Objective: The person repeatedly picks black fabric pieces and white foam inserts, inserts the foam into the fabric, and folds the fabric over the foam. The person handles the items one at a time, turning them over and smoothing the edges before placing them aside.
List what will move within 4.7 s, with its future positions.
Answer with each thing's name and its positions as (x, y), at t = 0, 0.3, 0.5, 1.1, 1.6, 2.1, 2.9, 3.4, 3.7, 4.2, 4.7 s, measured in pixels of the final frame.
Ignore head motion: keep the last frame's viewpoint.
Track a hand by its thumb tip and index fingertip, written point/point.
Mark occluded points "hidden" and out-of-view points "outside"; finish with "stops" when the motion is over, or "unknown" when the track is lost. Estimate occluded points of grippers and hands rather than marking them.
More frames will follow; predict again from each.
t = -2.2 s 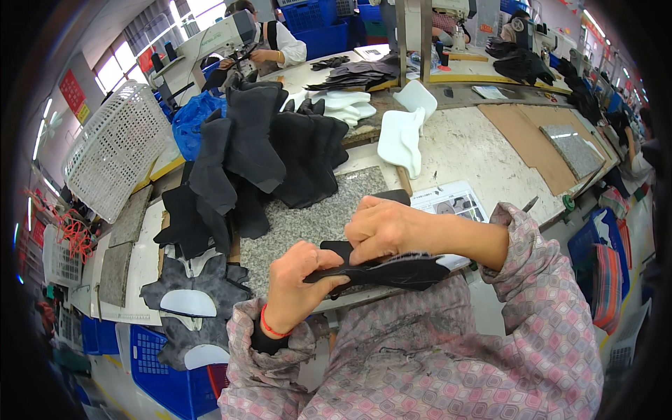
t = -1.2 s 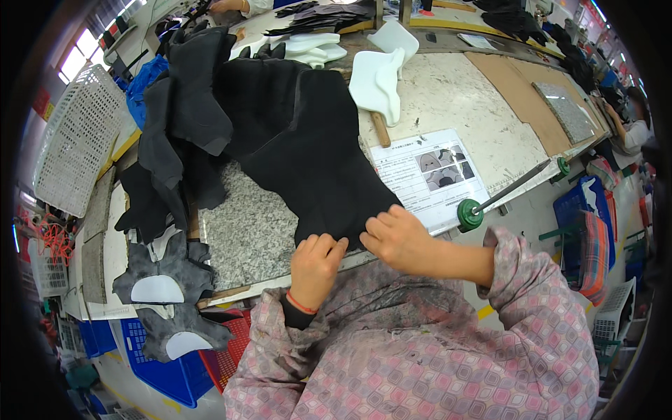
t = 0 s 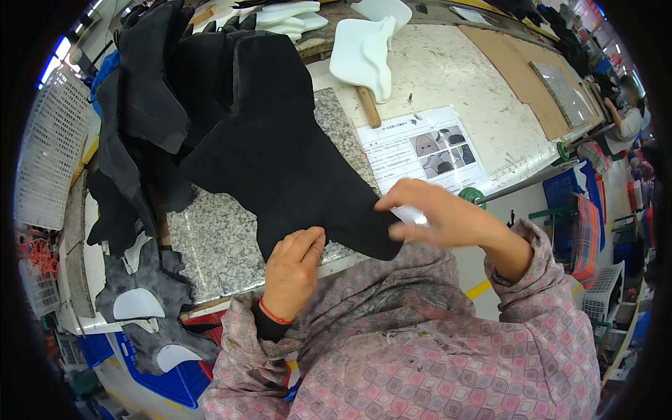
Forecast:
black fabric piece: (281, 163) (283, 156) (287, 155) (287, 154) (280, 153) (267, 152) (266, 152) (265, 146) (273, 154) (285, 181) (417, 315)
left hand: (319, 250)/(320, 236) (320, 252)/(328, 236) (319, 253)/(330, 236) (319, 254)/(331, 235) (317, 249)/(327, 235) (341, 231)/(319, 183) (352, 227)/(317, 176) (344, 218)/(321, 178) (352, 222)/(329, 189) (348, 259)/(355, 241) (352, 275)/(336, 234)
right hand: (390, 235)/(383, 213) (389, 226)/(395, 204) (391, 230)/(394, 209) (340, 186)/(337, 157) (340, 173)/(336, 160) (330, 162)/(325, 144) (364, 204)/(368, 169) (362, 184)/(372, 164) (332, 146)/(344, 143) (367, 166)/(364, 146) (459, 257)/(505, 70)

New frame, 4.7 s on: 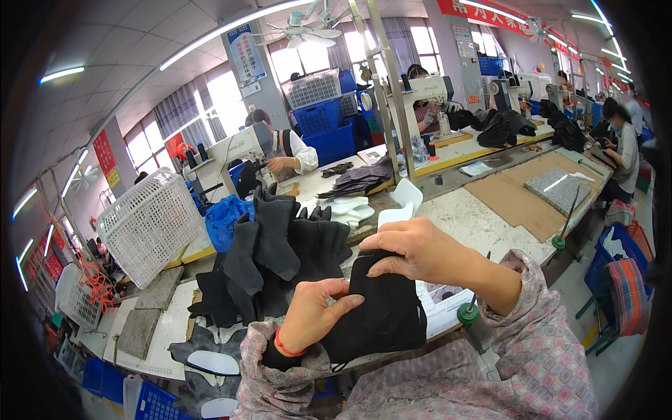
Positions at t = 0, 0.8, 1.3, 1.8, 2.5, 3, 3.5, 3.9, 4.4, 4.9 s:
black fabric piece: (378, 310) (349, 287) (343, 279) (365, 246) (401, 374) (402, 377) (401, 372) (408, 373) (407, 367) (344, 327)
left hand: (360, 300)/(357, 292) (327, 271)/(316, 281) (321, 263)/(324, 259) (320, 281)/(300, 249) (360, 372)/(357, 355) (383, 357)/(370, 350) (383, 348)/(372, 347) (389, 342)/(380, 341) (393, 336)/(381, 342) (302, 287)/(292, 283)
right hand: (373, 278)/(365, 247) (368, 249)/(366, 245) (357, 267)/(357, 265) (399, 206)/(393, 213) (368, 310)/(369, 306) (377, 307)/(369, 291) (376, 306)/(365, 283) (383, 305)/(373, 284) (378, 303)/(367, 283) (303, 241)/(292, 233)

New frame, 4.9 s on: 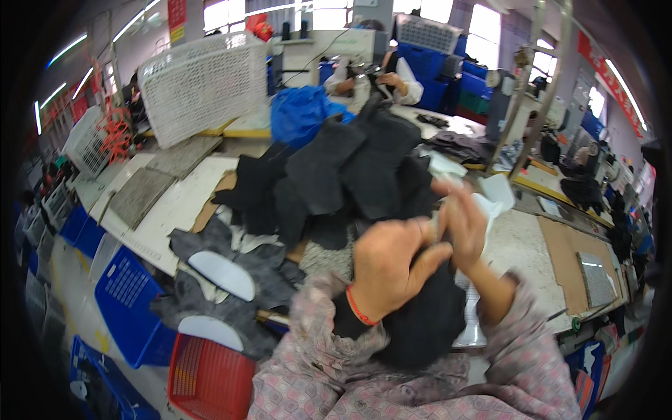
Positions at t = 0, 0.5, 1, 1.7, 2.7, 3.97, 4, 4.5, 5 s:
black fabric piece: (423, 310) (362, 146) (332, 161) stops
grey-lined fabric piece with white foam insert: (231, 266) (231, 266) (233, 267) (243, 238) (246, 277) (225, 245) (224, 242) (221, 244) (210, 230)
grey-lined fabric piece with white foam insert: (213, 317) (213, 317) (213, 317) (213, 317) (213, 317) (194, 303) (192, 300) (173, 282) (180, 286)
left hand: (439, 259)/(430, 248) (178, 271)/(165, 262) (206, 264)/(202, 246) (194, 225)/(183, 215) (227, 239)/(219, 226) (219, 331)/(218, 321) (215, 329)/(214, 318) (197, 312)/(190, 300) (196, 314)/(194, 302)
right hand: (455, 199)/(440, 179) (325, 116)/(326, 100) (226, 239)/(226, 213) (252, 212)/(250, 196) (258, 258)/(250, 241) (266, 266)/(259, 262) (264, 260)/(256, 256) (255, 278)/(247, 262) (255, 241)/(244, 233)

